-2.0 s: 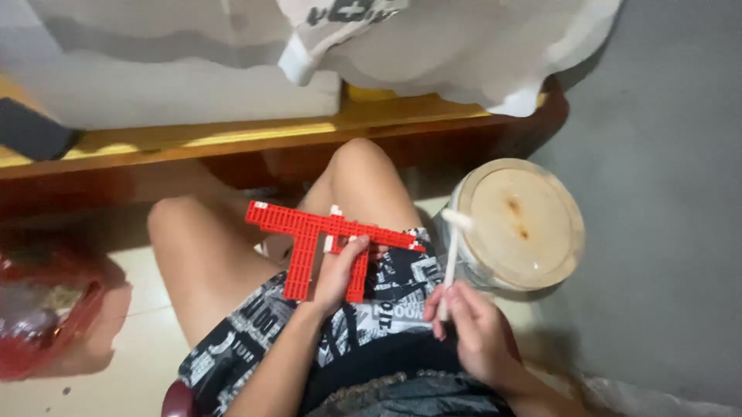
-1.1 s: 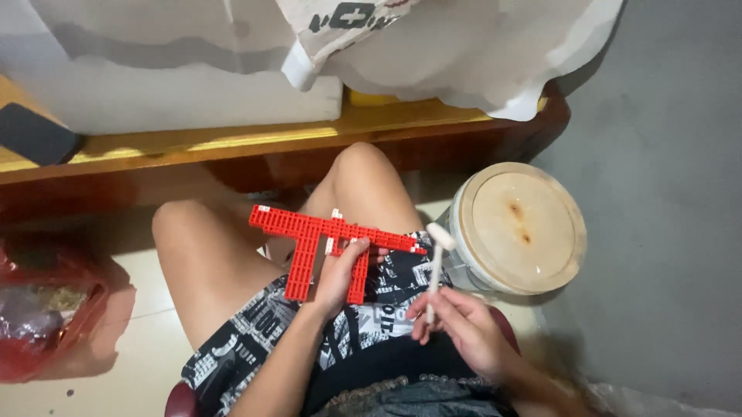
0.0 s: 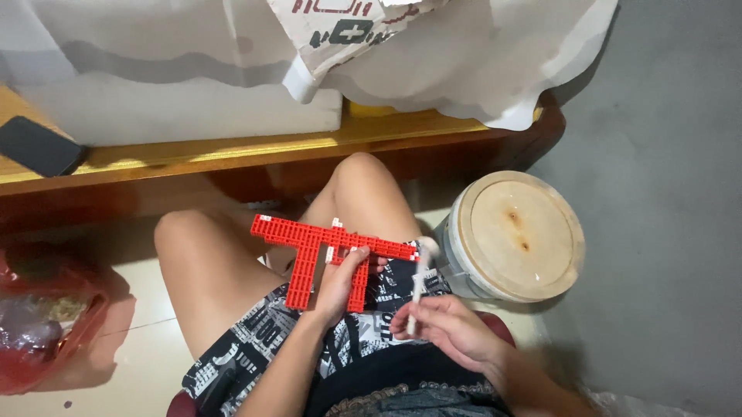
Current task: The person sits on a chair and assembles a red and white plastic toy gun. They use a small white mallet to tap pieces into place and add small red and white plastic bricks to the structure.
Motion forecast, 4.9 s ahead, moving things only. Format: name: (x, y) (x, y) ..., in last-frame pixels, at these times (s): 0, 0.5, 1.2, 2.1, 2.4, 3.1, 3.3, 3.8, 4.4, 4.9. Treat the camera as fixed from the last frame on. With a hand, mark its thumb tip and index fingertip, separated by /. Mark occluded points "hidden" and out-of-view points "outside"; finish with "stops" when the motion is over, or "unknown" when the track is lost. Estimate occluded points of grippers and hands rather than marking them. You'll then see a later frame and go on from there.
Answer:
small white mallet: (420, 280) (412, 280) (421, 279) (389, 265) (375, 260) (348, 278) (329, 291) (334, 293) (381, 251) (374, 238)
left hand: (365, 247)/(381, 250) (365, 247)/(380, 251) (366, 248)/(381, 251) (368, 249)/(378, 254) (368, 249)/(379, 258) (371, 247)/(377, 251) (371, 248)/(378, 250) (373, 250)/(366, 269) (371, 252)/(366, 225) (383, 252)/(373, 238)
right hand: (410, 309)/(396, 322) (406, 310)/(388, 315) (406, 308)/(399, 320) (384, 292)/(376, 309) (373, 285)/(369, 307) (351, 302)/(347, 324) (336, 320)/(337, 346) (341, 333)/(338, 346) (400, 271)/(392, 277) (394, 251)/(390, 264)

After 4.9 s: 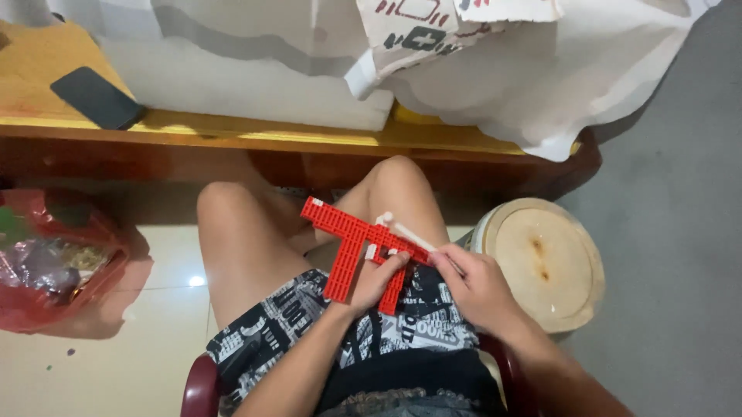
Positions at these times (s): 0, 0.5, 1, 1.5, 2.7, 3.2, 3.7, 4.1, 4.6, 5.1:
small white mallet: (416, 240) (428, 229) (413, 230) (419, 229) (448, 263) (456, 274) (480, 277) (486, 278) (481, 279) (465, 287)
left hand: (417, 256)/(405, 241) (428, 244)/(413, 229) (423, 249)/(409, 235) (424, 250)/(410, 234) (410, 267)/(391, 212) (408, 266)/(389, 215) (407, 262)/(390, 214) (406, 262)/(392, 219) (408, 259)/(406, 230) (407, 260)/(404, 231)
right hand: (435, 256)/(427, 268) (444, 254)/(431, 265) (430, 250)/(424, 265) (437, 254)/(422, 262) (467, 283)/(452, 298) (477, 290)/(464, 313) (502, 298)/(484, 317) (509, 302)/(491, 318) (497, 303)/(482, 315) (486, 301)/(476, 324)

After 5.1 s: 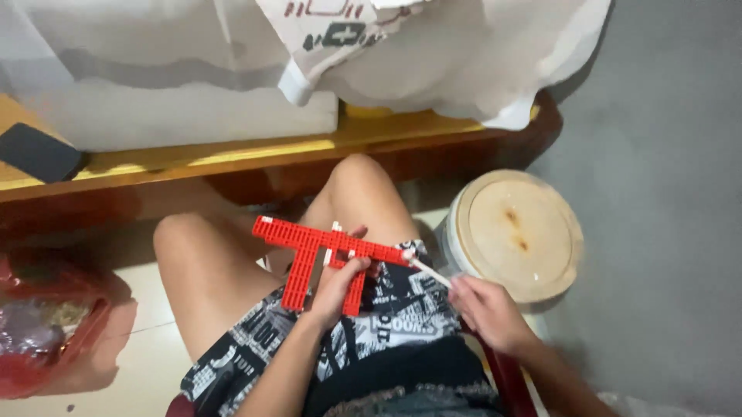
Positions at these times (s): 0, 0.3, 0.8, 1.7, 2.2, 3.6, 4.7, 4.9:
red and white brick toy gun: (329, 241) (330, 240) (329, 240) (371, 258) (398, 265) (377, 256) stops
small white mallet: (434, 273) (459, 276) (451, 273) (519, 223) (436, 274) (434, 280) (423, 315) (432, 287)
left hand: (368, 259)/(364, 230) (368, 259)/(366, 229) (369, 261)/(364, 230) (355, 247)/(351, 194) (347, 278)/(396, 233) (355, 263)/(352, 262) (357, 264)/(359, 256) (355, 262)/(358, 256)
right hand: (456, 284)/(451, 308) (481, 291)/(473, 314) (476, 280)/(470, 298) (538, 242)/(512, 254) (430, 305)/(426, 287) (454, 293)/(450, 302) (447, 331)/(435, 324) (456, 312)/(450, 310)

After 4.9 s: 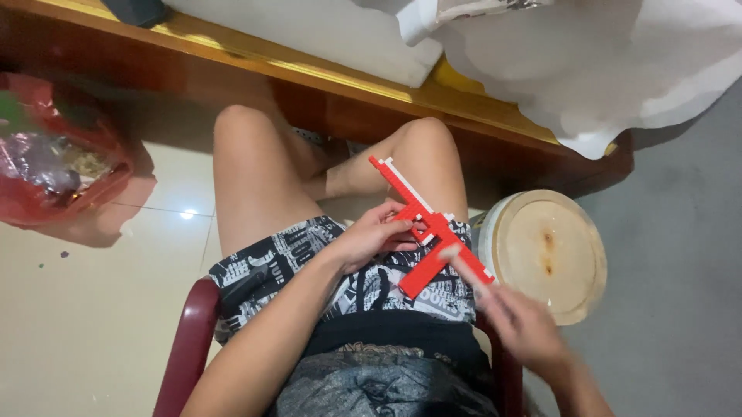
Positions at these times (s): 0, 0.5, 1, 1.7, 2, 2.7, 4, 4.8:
red and white brick toy gun: (434, 224) (435, 224) (436, 223) (441, 174) (439, 174) (442, 172) stops
small white mallet: (470, 275) (457, 311) (454, 309) (527, 249) (519, 246) (497, 261) (529, 187) (490, 235)
left hand: (411, 222)/(414, 218) (411, 223)/(415, 217) (414, 221)/(417, 216) (431, 179)/(421, 180) (427, 179)/(415, 181) (429, 178)/(418, 178) (430, 179)/(418, 178) (435, 181)/(423, 183)
right hand: (487, 305)/(477, 302) (473, 336)/(469, 320) (465, 332)/(468, 327) (529, 278)/(519, 294) (513, 271)/(504, 270) (514, 288)/(500, 294) (528, 217)/(513, 220) (497, 258)/(486, 265)

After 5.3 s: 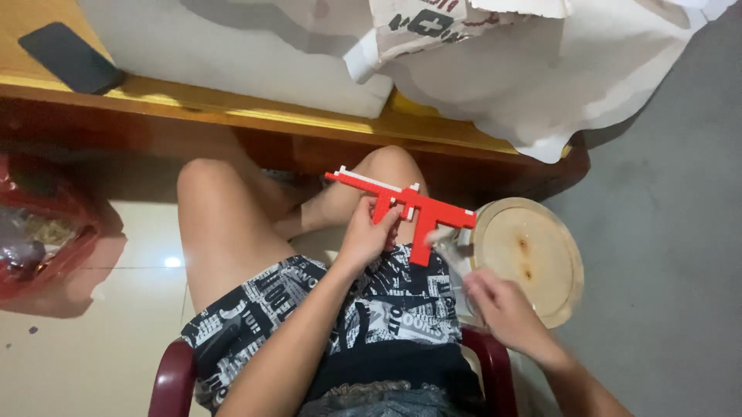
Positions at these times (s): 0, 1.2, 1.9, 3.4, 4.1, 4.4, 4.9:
small white mallet: (458, 262) (552, 220) (444, 282) (440, 265) (457, 241) (454, 239) (543, 211)
left hand: (398, 205)/(387, 209) (396, 205)/(384, 209) (398, 205)/(388, 208) (401, 205)/(390, 209) (393, 216)/(384, 195) stops
right hand: (469, 284)/(462, 296) (539, 286)/(527, 280) (471, 303)/(456, 322) (475, 281)/(459, 295) (483, 263)/(463, 281) (477, 266)/(458, 284) (533, 262)/(516, 256)

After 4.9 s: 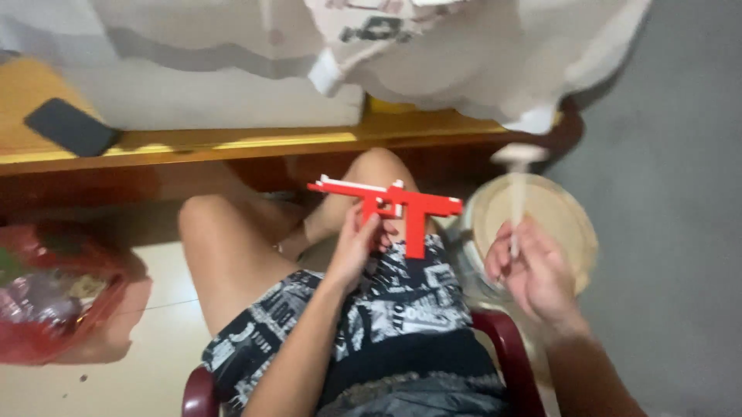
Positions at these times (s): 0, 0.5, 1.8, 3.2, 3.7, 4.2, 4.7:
red and white brick toy gun: (393, 196) (366, 207) (360, 208) (354, 210) (359, 214) (359, 212) (364, 215)
small white mallet: (517, 192) (460, 254) (434, 233) (386, 268) (423, 244) (430, 243) (414, 233)
left hand: (375, 220)/(371, 205) (369, 233)/(363, 244) (367, 235)/(367, 214) (344, 216)/(358, 214) (340, 216)/(368, 210) (318, 217)/(364, 206) (314, 217)/(364, 206)
right hand: (517, 243)/(500, 241) (465, 276)/(458, 277) (454, 269)/(450, 268) (408, 290)/(408, 298) (430, 287)/(423, 303) (424, 277)/(410, 282) (414, 273)/(401, 277)

